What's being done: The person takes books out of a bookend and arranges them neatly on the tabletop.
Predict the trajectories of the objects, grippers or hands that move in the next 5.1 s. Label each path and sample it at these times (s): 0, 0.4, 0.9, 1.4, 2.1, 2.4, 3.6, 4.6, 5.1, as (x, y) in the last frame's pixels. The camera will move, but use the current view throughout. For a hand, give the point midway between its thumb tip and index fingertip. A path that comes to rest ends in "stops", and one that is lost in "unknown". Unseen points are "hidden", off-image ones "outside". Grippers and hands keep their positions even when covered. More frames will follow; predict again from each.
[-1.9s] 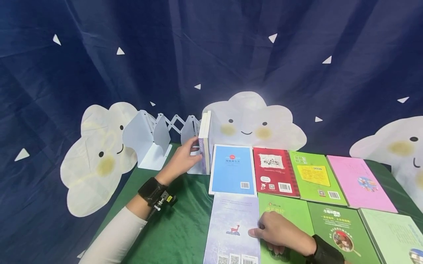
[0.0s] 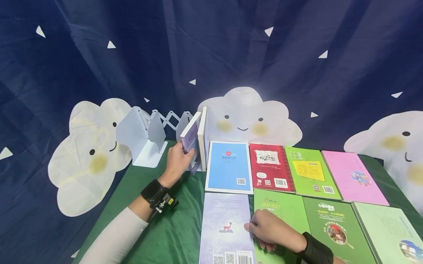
purple book with boat illustration: (192, 141) (185, 147) (175, 157) (177, 166) (196, 189) (198, 195) (179, 215) (178, 222) (178, 223)
left hand: (191, 146) (181, 150) (168, 156) (168, 161) (185, 177) (186, 180) (168, 201) (166, 213) (172, 193)
right hand: (250, 237) (251, 238) (252, 230) (237, 190) (218, 178) (214, 187) (197, 212) (201, 222) (201, 217)

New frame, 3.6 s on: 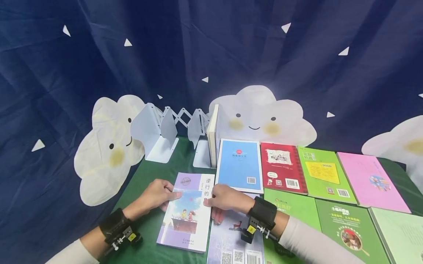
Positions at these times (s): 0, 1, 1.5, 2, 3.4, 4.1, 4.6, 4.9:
purple book with boat illustration: (188, 210) (187, 217) stops
dark blue book with cartoon panel: (213, 136) (213, 136) (213, 136) (213, 136) (200, 134) (181, 141) (179, 155) (180, 165)
left hand: (178, 196) (175, 207) (182, 188) (207, 144) (194, 143) (169, 155) (166, 166) (165, 174)
right hand: (206, 208) (210, 218) (209, 213) (230, 193) (261, 195) (236, 162) (213, 152) (204, 166)

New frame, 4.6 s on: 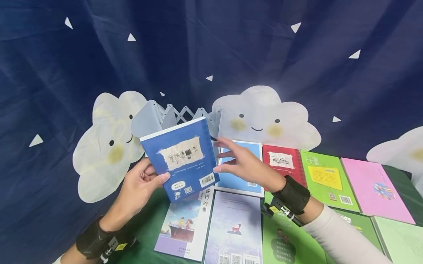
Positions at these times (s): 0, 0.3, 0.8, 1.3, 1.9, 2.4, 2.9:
dark blue book with cartoon panel: (181, 158) (184, 169) (171, 176) (153, 182) (147, 197) (146, 207) (145, 208)
left hand: (167, 166) (165, 174) (151, 174) (134, 170) (132, 178) (154, 188) (164, 201)
right hand: (215, 154) (205, 167) (196, 177) (178, 187) (163, 201) (164, 208) (165, 208)

